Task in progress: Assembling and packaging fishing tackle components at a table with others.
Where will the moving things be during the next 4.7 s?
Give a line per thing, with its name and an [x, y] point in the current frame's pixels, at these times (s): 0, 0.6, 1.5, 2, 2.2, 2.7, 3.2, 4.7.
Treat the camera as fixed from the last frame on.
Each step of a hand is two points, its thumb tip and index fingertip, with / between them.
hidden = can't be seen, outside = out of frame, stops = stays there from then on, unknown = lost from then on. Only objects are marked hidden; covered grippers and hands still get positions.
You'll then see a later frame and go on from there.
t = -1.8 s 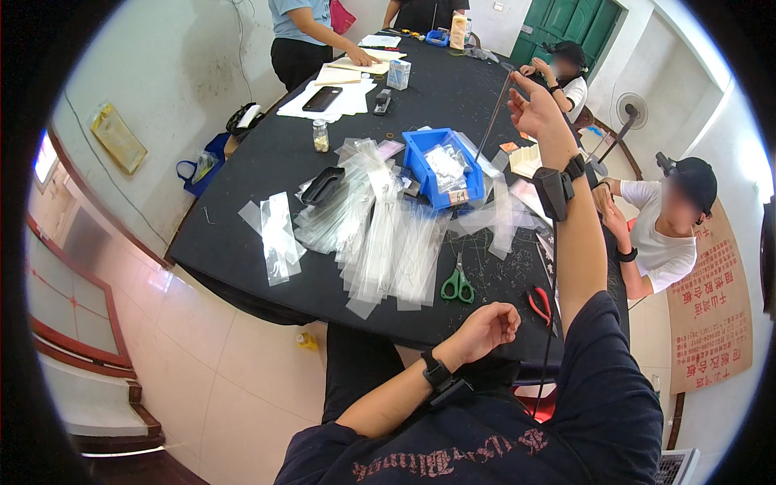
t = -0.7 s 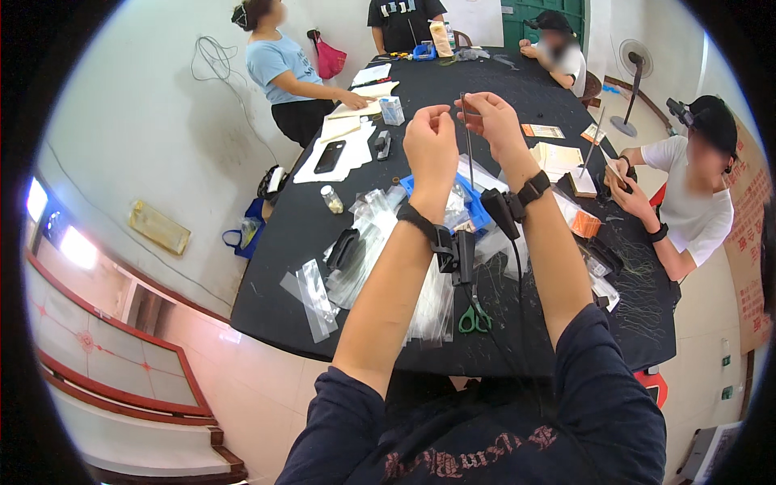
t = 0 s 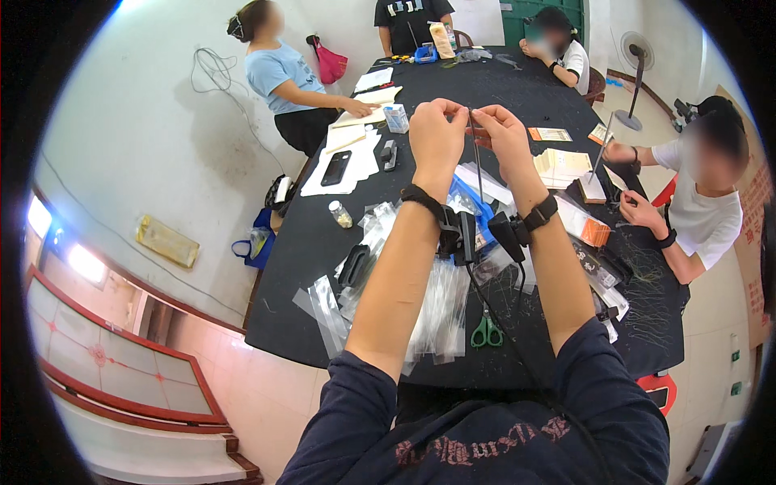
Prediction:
thin green fishing line: [470, 116] [473, 115] [468, 117] [466, 124] [475, 140] [484, 161] [486, 169] [487, 156]
left hand: [463, 112]/[458, 115] [467, 109]/[462, 109] [461, 105]/[461, 106] [457, 120]/[459, 118] [466, 143]/[465, 140] [483, 178]/[483, 179] [487, 205]/[488, 201] [489, 179]/[493, 179]
right hand: [477, 111]/[473, 115] [477, 109]/[472, 115] [472, 112]/[470, 116] [473, 121]/[472, 125] [480, 142]/[478, 144] [492, 175]/[486, 178] [498, 188]/[494, 192] [496, 190]/[491, 180]

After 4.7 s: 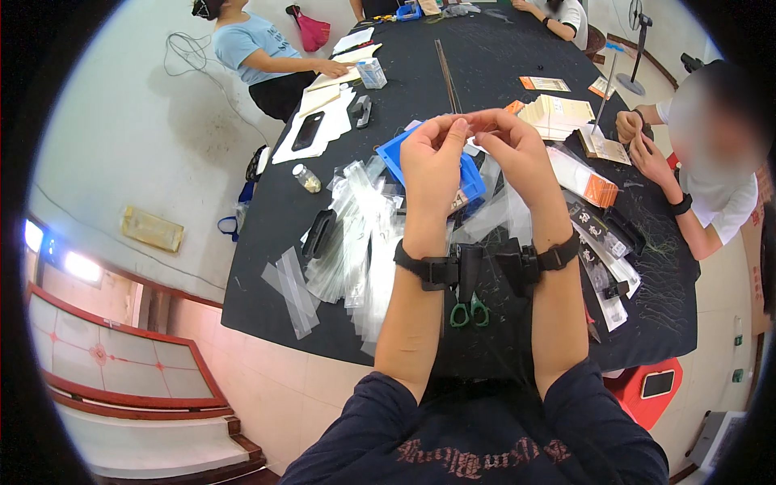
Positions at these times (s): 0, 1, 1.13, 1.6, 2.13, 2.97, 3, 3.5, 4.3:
thin green fishing line: [458, 95] [456, 103] [455, 103] [459, 110] [455, 98] [457, 98] [458, 99] [462, 101] [465, 107]
left hand: [462, 122]/[469, 122] [459, 134]/[466, 139] [461, 136]/[466, 141] [467, 144]/[466, 147] [460, 148]/[460, 149] [461, 148]/[460, 150] [461, 148]/[460, 149] [469, 150]/[466, 151] [466, 152]/[464, 156]
right hand: [472, 134]/[466, 123] [466, 123]/[461, 123] [467, 122]/[463, 123] [473, 119]/[467, 119] [458, 57]/[458, 64] [455, 58]/[453, 63] [455, 59]/[455, 65] [467, 112]/[469, 116] [484, 131]/[480, 139]

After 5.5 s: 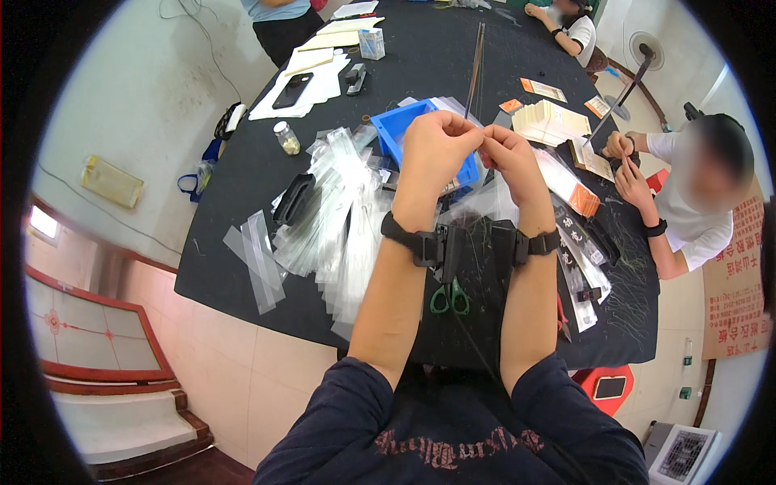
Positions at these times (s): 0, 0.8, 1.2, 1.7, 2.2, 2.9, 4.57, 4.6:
clear plastic sleeve: hidden [506, 187] [505, 195] [500, 207] [500, 202] [492, 138] [530, 23] [529, 23]
thin green fishing line: [481, 103] [476, 90] [477, 89] [482, 89] [481, 87] hidden [488, 81] [487, 81]
left hand: [477, 131]/[472, 134] [455, 125]/[448, 137] [462, 129]/[458, 145] [470, 131]/[477, 147] [472, 129]/[483, 137] [463, 124]/[473, 131] [472, 132]/[475, 151] [472, 132]/[475, 151]
right hand: [480, 135]/[477, 145] [505, 190]/[525, 198] [513, 188]/[523, 191] [506, 165]/[508, 161] [493, 159]/[496, 158] [484, 208]/[483, 211] [517, 16]/[521, 32] [517, 16]/[521, 32]

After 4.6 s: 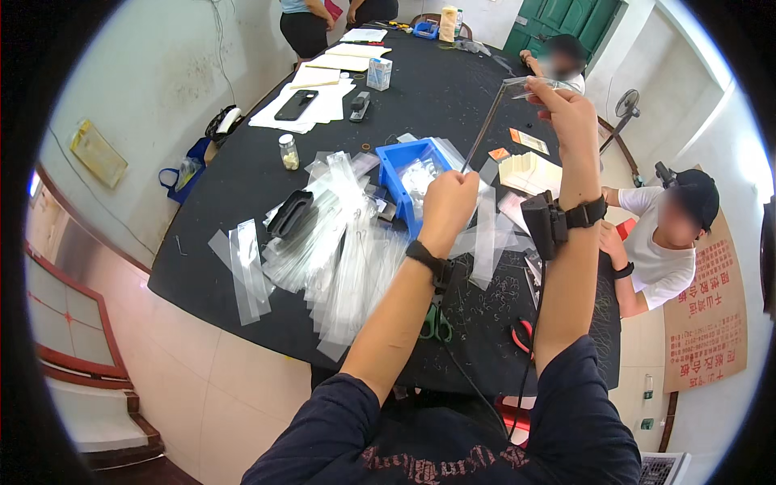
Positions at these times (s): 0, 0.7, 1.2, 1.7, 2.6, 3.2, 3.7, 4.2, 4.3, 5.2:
clear plastic sleeve: [540, 86] [508, 89] [494, 117] [495, 126] [483, 131] [377, 302] [372, 284] [399, 287] [397, 293] hidden
left hand: [469, 176]/[467, 193] [483, 182]/[475, 193] [465, 231]/[457, 241] [493, 241]/[478, 257] [547, 316]/[529, 309] [562, 449]/[575, 439] [555, 448]/[566, 461] [547, 390]/[538, 385] [545, 428]/[547, 424] [495, 474]/[499, 466]
right hand: [532, 79]/[530, 92] [498, 103]/[512, 105] [479, 156]/[487, 156] [485, 135]/[508, 126] [549, 61]/[562, 66] [378, 270]/[378, 261] [385, 224]/[386, 229] [386, 215]/[397, 205] [405, 237]/[410, 230] [581, 358]/[587, 352]

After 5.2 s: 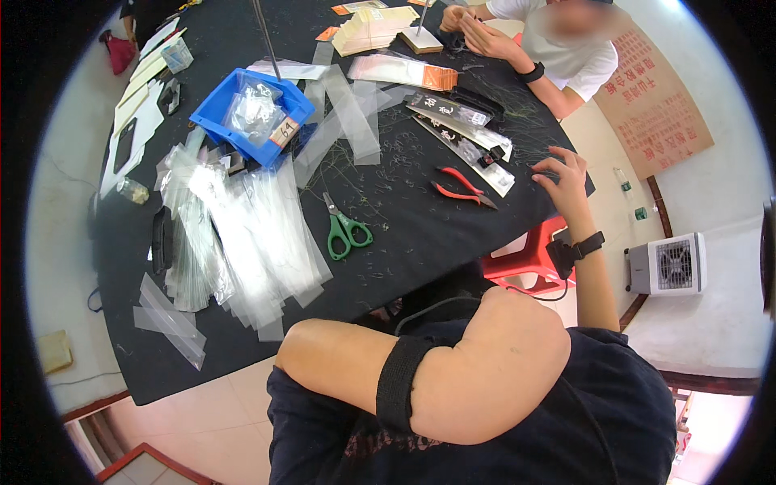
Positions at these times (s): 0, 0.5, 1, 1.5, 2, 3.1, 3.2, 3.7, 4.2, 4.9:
thin green fishing line: hidden hidden [511, 164] [515, 178] [521, 175] [510, 199] [509, 198] [512, 194] [509, 186] [522, 176]
left hand: [514, 366]/[513, 354] [516, 365]/[516, 352] [510, 165]/[498, 149] [507, 182]/[502, 172] [514, 174]/[512, 165] [506, 196]/[513, 185] [505, 197]/[512, 184] [505, 190]/[509, 179] [499, 184]/[497, 174] [513, 178]/[510, 166]
right hand: [539, 177]/[542, 168] [535, 174]/[537, 169] [534, 170]/[515, 176] [523, 170]/[508, 179] [525, 172]/[510, 179] [510, 193]/[499, 196] [508, 193]/[500, 197] [514, 187]/[507, 200] [511, 184]/[506, 188] [533, 172]/[518, 181]

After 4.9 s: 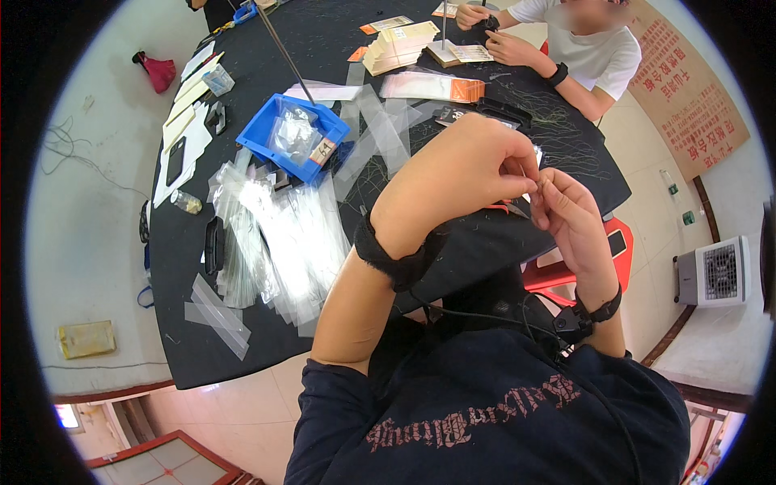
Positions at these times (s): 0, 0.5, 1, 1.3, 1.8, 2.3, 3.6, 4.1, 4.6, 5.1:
thin green fishing line: [538, 184] [539, 184] [537, 189] [531, 166] hidden hidden hidden hidden hidden hidden
left hand: [527, 187]/[525, 175] [527, 185]/[523, 175] [526, 187]/[523, 174] [521, 173]/[516, 160] [559, 314]/[542, 291] [536, 319]/[513, 291] [536, 321]/[515, 299] [539, 321]/[517, 302] stops
right hand: [549, 179]/[536, 189] [550, 180]/[536, 184] [544, 188]/[534, 184] [535, 165]/[526, 173] outside outside [291, 2]/[292, 11] [298, 5]/[296, 10] [290, 0]/outside outside

